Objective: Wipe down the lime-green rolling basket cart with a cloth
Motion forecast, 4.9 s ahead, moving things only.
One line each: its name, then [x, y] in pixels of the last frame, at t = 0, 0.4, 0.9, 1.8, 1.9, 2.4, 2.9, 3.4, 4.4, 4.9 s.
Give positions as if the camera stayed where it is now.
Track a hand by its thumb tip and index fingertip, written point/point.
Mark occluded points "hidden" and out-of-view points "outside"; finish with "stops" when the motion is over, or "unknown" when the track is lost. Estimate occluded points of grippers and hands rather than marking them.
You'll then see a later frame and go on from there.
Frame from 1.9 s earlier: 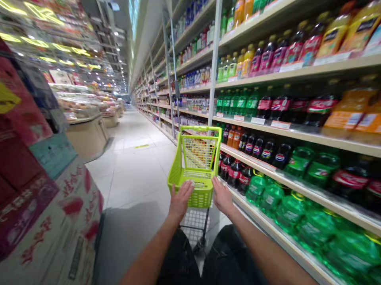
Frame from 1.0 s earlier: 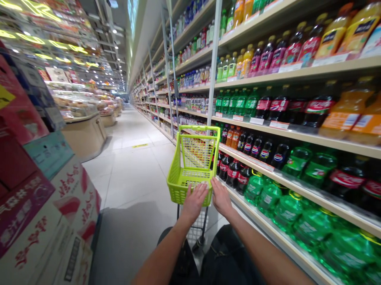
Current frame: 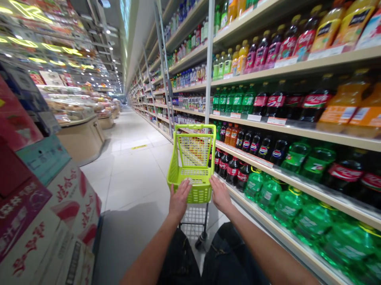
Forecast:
small white cloth: [188, 182] [192, 182] [180, 184] [183, 209] [181, 210] [184, 203] [190, 198] [206, 186] [200, 196] [195, 202]
left hand: [186, 193]/[193, 185] [189, 192]/[197, 185] [178, 197]/[186, 187] [170, 205]/[186, 199] [169, 207]/[183, 202] [165, 193]/[170, 182] [169, 197]/[177, 185] [175, 195]/[182, 183] [178, 196]/[187, 185] [178, 194]/[185, 183]
right hand: [215, 191]/[209, 179] [215, 191]/[207, 180] [218, 190]/[212, 179] [180, 214]/[181, 198] [181, 214]/[177, 204] [180, 209]/[178, 208] [188, 208]/[183, 205] [207, 202]/[201, 197] [199, 205]/[194, 201] [193, 209]/[188, 206]

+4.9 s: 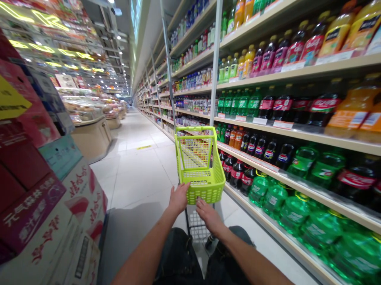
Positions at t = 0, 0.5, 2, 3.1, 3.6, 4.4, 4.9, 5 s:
lime-green basket cart: [199, 173] [199, 171] [200, 173] [201, 175] [200, 177] [195, 178] [188, 179] [188, 180]
small white cloth: [199, 202] [209, 186] [197, 203] [205, 184] [226, 183] [228, 185] [223, 177] [219, 177]
left hand: [183, 193]/[190, 183] [185, 192]/[192, 184] [185, 193]/[190, 183] [189, 193]/[195, 185] [195, 192]/[197, 195] [198, 190]/[203, 176] [188, 191]/[192, 173] [187, 191]/[191, 174]
right hand: [197, 208]/[192, 205] [212, 202]/[206, 196] [195, 210]/[190, 206] [209, 193]/[202, 188] [226, 187]/[221, 182] [230, 196]/[223, 187] [224, 187]/[217, 179] [224, 186]/[216, 178]

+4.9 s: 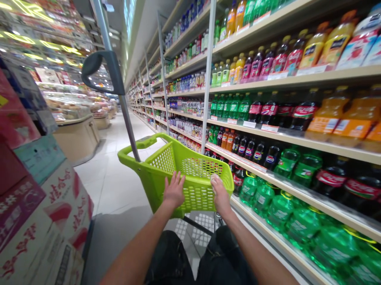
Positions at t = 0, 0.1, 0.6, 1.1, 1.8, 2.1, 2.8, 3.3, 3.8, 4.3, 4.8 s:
small white cloth: [214, 179] [211, 179] [206, 178] [202, 178] [164, 170] [173, 170] [194, 175] [203, 177] [237, 181] [222, 178] [208, 176]
left hand: [181, 194]/[184, 176] [179, 194]/[183, 176] [173, 192]/[174, 175] [170, 191]/[170, 174] [140, 183]/[138, 167] [140, 188]/[142, 169] [171, 191]/[173, 174] [180, 192]/[183, 176] [179, 192]/[181, 175] [181, 193]/[182, 176] [182, 195]/[185, 178]
right hand: [216, 189]/[209, 181] [215, 188]/[208, 180] [211, 189]/[203, 181] [206, 189]/[199, 181] [165, 177]/[159, 169] [173, 177]/[165, 173] [195, 184]/[189, 176] [202, 183]/[198, 173] [232, 190]/[227, 181] [221, 187]/[217, 177] [211, 188]/[206, 176]

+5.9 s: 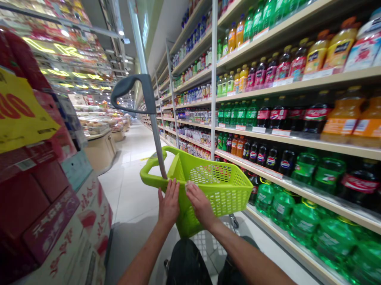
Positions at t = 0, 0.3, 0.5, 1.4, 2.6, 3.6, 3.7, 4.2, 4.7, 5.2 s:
small white cloth: [189, 186] [198, 202] [205, 183] [224, 191] [243, 183] [236, 199] [236, 201] [222, 188] [214, 182] [201, 194]
left hand: [174, 198]/[179, 183] [180, 197]/[187, 183] [185, 197]/[192, 183] [204, 198]/[211, 187] [222, 200]/[227, 190] [212, 202]/[218, 189] [210, 202]/[215, 189] [199, 201]/[206, 187] [192, 200]/[199, 186] [181, 209]/[187, 193]
right hand: [192, 201]/[184, 194] [198, 209]/[192, 202] [208, 199]/[200, 191] [227, 202]/[219, 194] [245, 197]/[238, 188] [240, 206]/[230, 197] [239, 208]/[230, 199] [229, 203]/[220, 191] [219, 198]/[210, 187] [206, 205]/[197, 198]

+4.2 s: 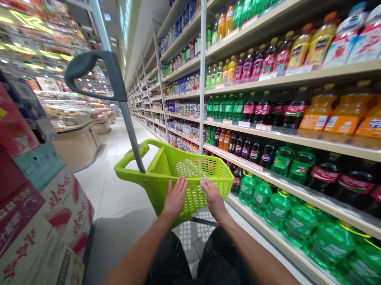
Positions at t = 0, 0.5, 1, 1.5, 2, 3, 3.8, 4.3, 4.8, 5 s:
small white cloth: [204, 182] [195, 176] [182, 189] [172, 193] [154, 197] [177, 183] [199, 183] [210, 179] [217, 188] [221, 187]
left hand: [180, 196]/[188, 181] [173, 195]/[180, 181] [160, 204]/[167, 188] [143, 207]/[150, 189] [132, 204]/[138, 183] [160, 198]/[166, 182] [182, 195]/[188, 181] [195, 195]/[200, 183] [199, 196]/[205, 184] [198, 196]/[205, 184]
right hand: [209, 197]/[201, 185] [200, 192]/[191, 182] [187, 200]/[177, 192] [175, 201]/[165, 196] [154, 206]/[146, 201] [182, 197]/[172, 188] [206, 196]/[196, 186] [215, 193]/[207, 183] [221, 198]/[212, 190] [224, 196]/[216, 188]

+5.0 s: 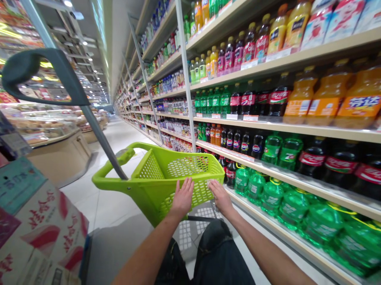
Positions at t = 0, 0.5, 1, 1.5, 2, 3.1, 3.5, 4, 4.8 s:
lime-green basket cart: [168, 184] [168, 184] [168, 183] [168, 185] [168, 186] [165, 190] [164, 188] [165, 190] [164, 194]
small white cloth: [211, 184] [222, 172] [222, 173] [203, 187] [193, 199] [157, 184] [145, 182] [132, 197] [108, 153]
left hand: [188, 197]/[194, 183] [195, 196]/[201, 181] [186, 197]/[192, 182] [181, 198]/[187, 183] [168, 203]/[175, 186] [135, 212]/[143, 193] [124, 216]/[129, 194] [114, 219]/[119, 196] [106, 199]/[113, 177]
right hand: [215, 192]/[207, 185] [225, 184]/[220, 175] [226, 184]/[221, 174] [209, 196]/[200, 188] [196, 203]/[186, 196] [166, 197]/[154, 191] [151, 197]/[140, 192] [132, 211]/[124, 208] [117, 159]/[102, 161]

